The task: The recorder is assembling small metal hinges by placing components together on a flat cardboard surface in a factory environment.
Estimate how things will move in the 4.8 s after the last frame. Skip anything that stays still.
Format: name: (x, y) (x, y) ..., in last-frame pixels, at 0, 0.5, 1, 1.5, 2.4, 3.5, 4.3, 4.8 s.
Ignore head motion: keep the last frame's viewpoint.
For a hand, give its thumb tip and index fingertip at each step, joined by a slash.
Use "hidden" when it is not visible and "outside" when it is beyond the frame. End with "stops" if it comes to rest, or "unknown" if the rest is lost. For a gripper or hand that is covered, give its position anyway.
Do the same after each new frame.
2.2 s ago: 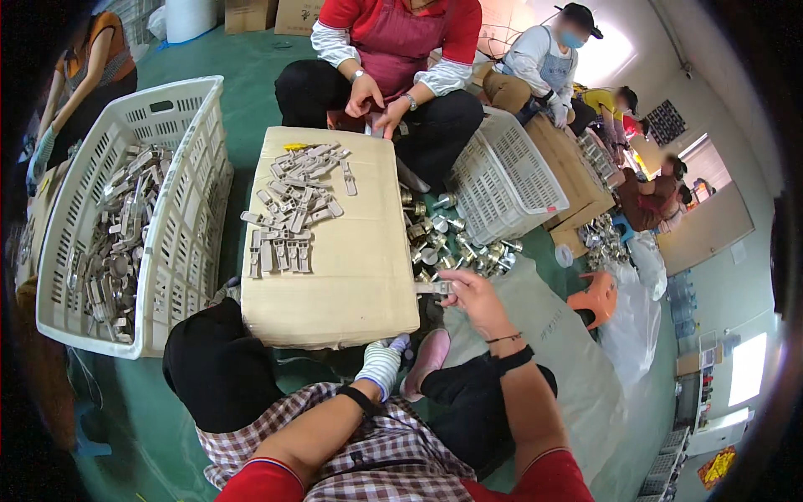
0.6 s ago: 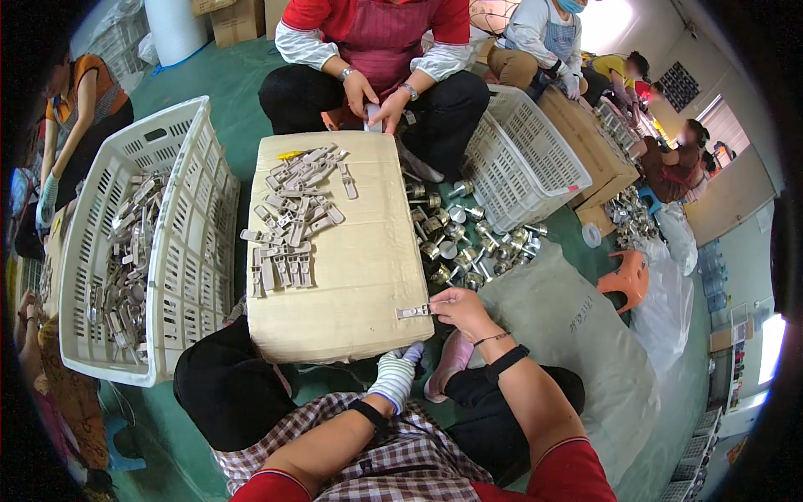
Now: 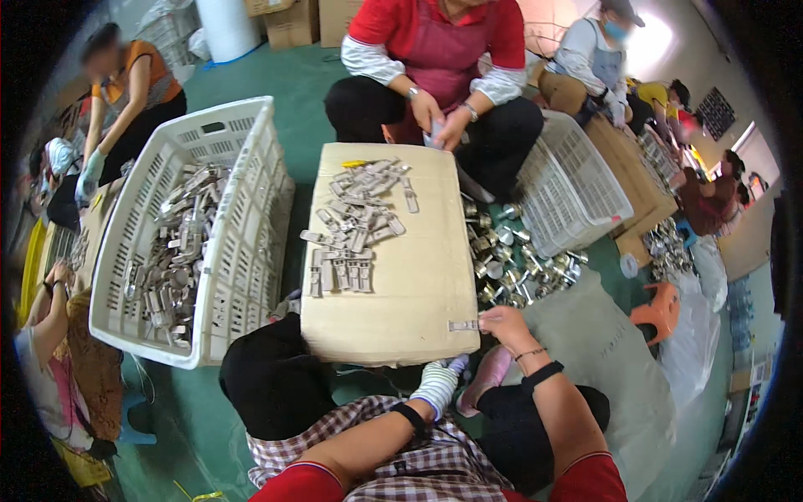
flat metal hinge piece: (366, 275) (375, 282) (384, 289) (392, 296) (479, 291) (466, 306) stops
right hand: (479, 324)/(479, 319) (350, 330)/(331, 292) (371, 305)/(361, 276) (406, 294)/(410, 286) (497, 286)/(492, 283) (480, 303)/(478, 301) (478, 287)/(479, 275) (407, 316)/(392, 304)

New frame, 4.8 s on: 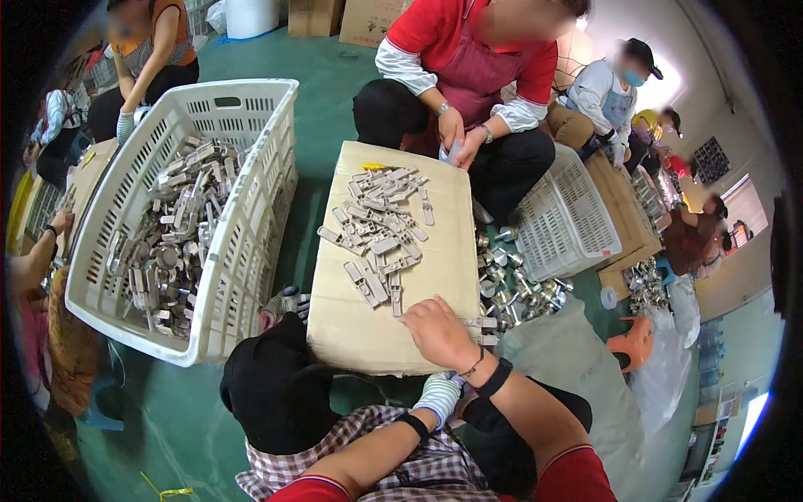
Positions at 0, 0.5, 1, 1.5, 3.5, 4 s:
flat metal hinge piece: (397, 296) (392, 325) (428, 307) (475, 302) hidden hidden
flat metal hinge piece: (399, 265) (399, 265) (399, 265) (399, 265) (411, 282) (425, 278)
right hand: (419, 327)/(404, 313) (421, 323)/(409, 314) (448, 304)/(449, 293) (490, 303)/(488, 301) (432, 279)/(419, 270) (442, 283)/(443, 274)

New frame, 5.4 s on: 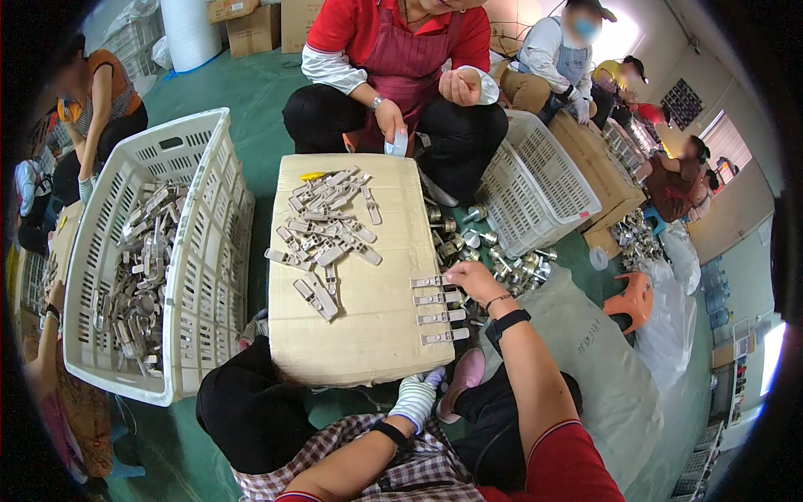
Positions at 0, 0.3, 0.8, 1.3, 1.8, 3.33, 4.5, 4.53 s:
flat metal hinge piece: (368, 254) (368, 254) (368, 254) (368, 254) (368, 254) hidden (387, 240) (398, 241)
right hand: (447, 277)/(447, 277) (446, 277)/(447, 278) (448, 275)/(447, 277) (449, 271)/(448, 274) (443, 278)/(443, 281) (375, 284)/(366, 248) (404, 244)/(407, 240) (415, 240)/(416, 237)

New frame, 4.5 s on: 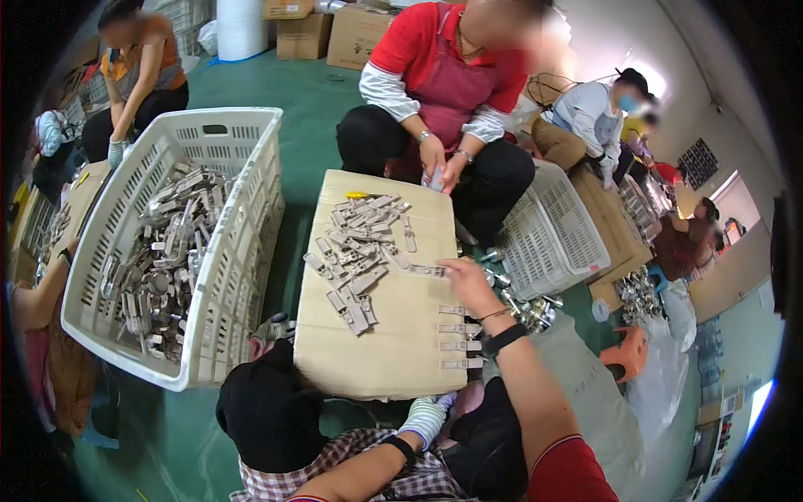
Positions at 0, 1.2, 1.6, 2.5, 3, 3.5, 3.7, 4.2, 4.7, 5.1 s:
flat metal hinge piece: (425, 270) (445, 293) (443, 294) (448, 293) stops
flat metal hinge piece: (398, 259) (398, 259) (398, 259) (398, 259) (427, 248) (447, 273) stops
right hand: (439, 271)/(440, 269) (457, 290)/(456, 288) (454, 291)/(455, 290) (407, 261)/(409, 254) (439, 253)/(436, 247) (457, 272)/(455, 272) stops

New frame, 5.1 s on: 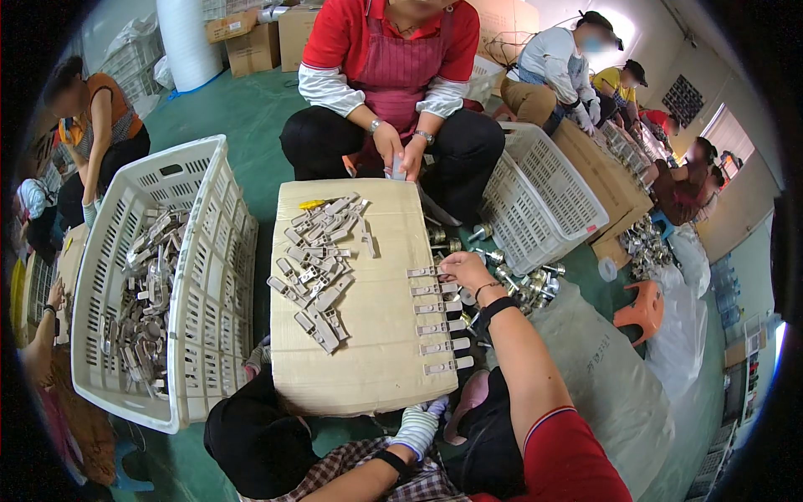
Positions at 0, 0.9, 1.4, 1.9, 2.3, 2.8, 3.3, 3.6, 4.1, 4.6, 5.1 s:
round metal part with rod: hidden hidden hidden hidden hidden (522, 277) (465, 382) (442, 390) (439, 385) stops
right hand: (441, 266)/(439, 266) (406, 278)/(419, 247) (416, 258)/(416, 246) (457, 326)/(457, 311) (453, 326)/(454, 320) (525, 297)/(534, 273) (479, 403)/(476, 361) (460, 401)/(445, 371) (459, 397)/(445, 365) (457, 396)/(443, 366) (451, 395)/(443, 359)

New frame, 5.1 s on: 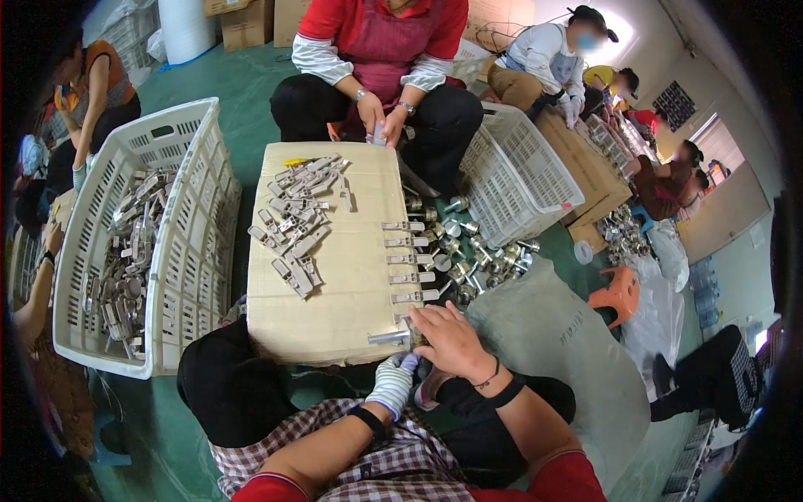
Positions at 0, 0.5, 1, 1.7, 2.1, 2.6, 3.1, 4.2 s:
left hand: (414, 353)/(417, 353) (414, 350)/(419, 355) (444, 383)/(442, 380) (418, 350)/(421, 349) (412, 342)/(413, 338) (384, 328)/(381, 316) (421, 352)/(392, 331) (421, 351)/(390, 338)
right hand: (421, 348)/(414, 310) (419, 347)/(410, 314) (418, 346)/(408, 312) (426, 341)/(408, 309) (431, 341)/(408, 307) (419, 350)/(407, 312) (427, 345)/(408, 313) (427, 320)/(432, 327)

